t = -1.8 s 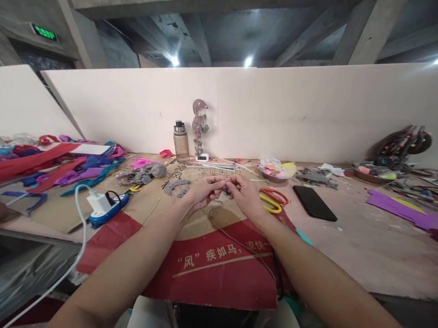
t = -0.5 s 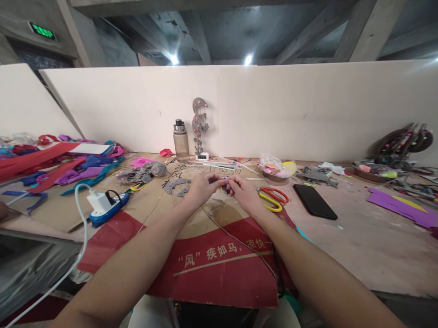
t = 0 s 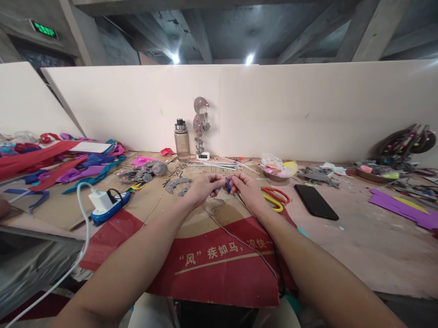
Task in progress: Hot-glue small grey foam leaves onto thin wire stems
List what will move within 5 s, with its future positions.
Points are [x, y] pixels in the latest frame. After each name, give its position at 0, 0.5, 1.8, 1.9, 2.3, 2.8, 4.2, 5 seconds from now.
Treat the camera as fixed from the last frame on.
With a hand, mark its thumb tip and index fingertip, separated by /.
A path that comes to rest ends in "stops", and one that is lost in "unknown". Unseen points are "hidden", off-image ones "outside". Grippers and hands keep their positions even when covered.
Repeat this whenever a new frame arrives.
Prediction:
small blue foam piece: [227, 181] [227, 181] [207, 166] [210, 169] [207, 172] hidden [212, 181] [224, 182]
left hand: [230, 181]/[226, 186] [229, 181]/[227, 183] [209, 166]/[208, 161] [210, 167]/[210, 163] [209, 169]/[209, 166] [232, 182]/[229, 188] [218, 175]/[213, 182] [226, 187]/[221, 190]
right hand: [231, 178]/[228, 179] [230, 181]/[227, 182] [232, 177]/[235, 178] [235, 173]/[240, 174] [231, 175]/[233, 179] [228, 180]/[232, 183] [238, 177]/[239, 185] [243, 171]/[242, 177]

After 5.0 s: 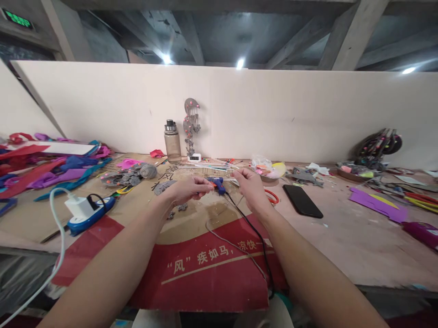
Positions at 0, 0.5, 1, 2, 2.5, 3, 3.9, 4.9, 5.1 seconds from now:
left hand: [216, 189]/[212, 192] [223, 186]/[220, 185] [220, 181]/[218, 183] [219, 181]/[214, 188] [217, 185]/[212, 178] [221, 191]/[218, 179] [220, 190]/[213, 200] [219, 185]/[214, 189] [219, 185]/[214, 188]
right hand: [233, 173]/[232, 179] [225, 178]/[223, 184] [218, 183]/[219, 191] [215, 186]/[218, 186] unknown

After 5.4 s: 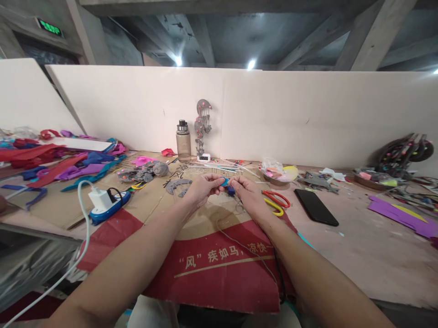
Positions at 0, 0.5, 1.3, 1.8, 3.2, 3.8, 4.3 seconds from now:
small blue foam piece: [226, 183] [233, 180] [237, 177] [228, 183] stops
left hand: [228, 180]/[223, 182] [230, 180]/[226, 187] [238, 200]/[239, 194] [232, 183]/[228, 188] [235, 187]/[231, 193] stops
right hand: [232, 181]/[230, 187] [236, 180]/[237, 185] [239, 178]/[242, 184] [231, 184]/[230, 186] stops

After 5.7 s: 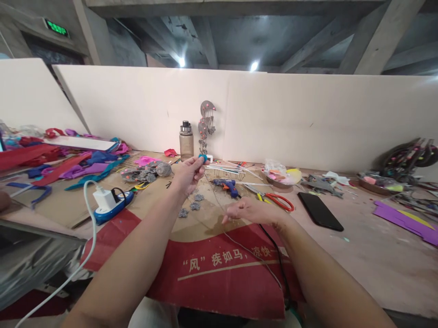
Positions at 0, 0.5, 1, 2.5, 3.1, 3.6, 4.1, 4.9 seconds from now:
small blue foam piece: [203, 158] [212, 161] [215, 167] [213, 170] [214, 171] [214, 170] [217, 171] [217, 168]
blue hot glue gun: [228, 186] [226, 185] hidden [240, 172] [241, 172] [241, 172] [243, 174] [233, 190]
left hand: [206, 157]/[203, 161] [215, 163]/[213, 168] [221, 168]/[216, 173] [220, 173]/[213, 175] [221, 174]/[213, 175] [221, 173]/[214, 174] [222, 174]/[215, 176] [218, 170]/[214, 171]
right hand: [227, 211]/[227, 223] [227, 185]/[234, 190] unknown

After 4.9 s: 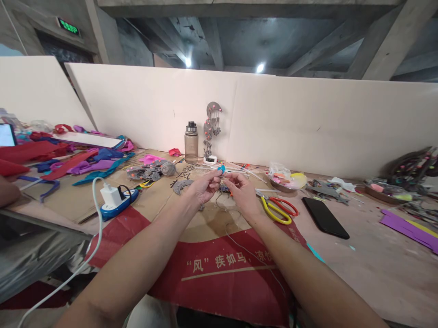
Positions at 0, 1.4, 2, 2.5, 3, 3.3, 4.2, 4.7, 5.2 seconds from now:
small blue foam piece: [222, 169] [226, 176] [230, 180] [232, 181] [232, 181] [232, 182] [232, 184] stops
left hand: [223, 172]/[219, 172] [230, 176]/[224, 179] [235, 182]/[228, 183] [239, 183]/[233, 186] [239, 185]/[234, 187] [236, 185]/[232, 188] stops
right hand: [224, 180]/[225, 178] [243, 173]/[247, 176] [241, 180]/[240, 182] [238, 181]/[237, 184] [238, 181]/[237, 184] [236, 182]/[236, 184] [235, 184]/[237, 188] [235, 185]/[236, 188] [234, 185]/[233, 187]

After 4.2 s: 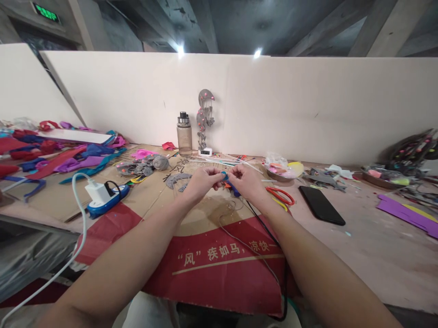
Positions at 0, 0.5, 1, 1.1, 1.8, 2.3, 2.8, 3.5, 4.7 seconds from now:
small blue foam piece: [225, 175] [226, 177] [223, 178] [224, 176] [197, 155] [186, 145] [212, 157] [204, 155] [207, 158]
blue hot glue gun: [232, 186] [232, 186] [232, 186] [232, 186] [232, 186] [227, 182] [239, 161] [234, 159] [234, 161]
left hand: [227, 176]/[224, 180] [227, 177]/[225, 180] [225, 175]/[222, 180] [227, 176]/[224, 179] [197, 155]/[198, 157] [185, 142]/[187, 149] [212, 156]/[209, 163] [206, 153]/[207, 158] [209, 155]/[209, 159]
right hand: [229, 175]/[231, 179] [229, 176]/[229, 179] [227, 176]/[227, 178] [228, 176]/[228, 179] [218, 185]/[212, 189] [233, 186]/[236, 190] [237, 176]/[237, 171] [231, 174]/[230, 168] [229, 175]/[230, 167]

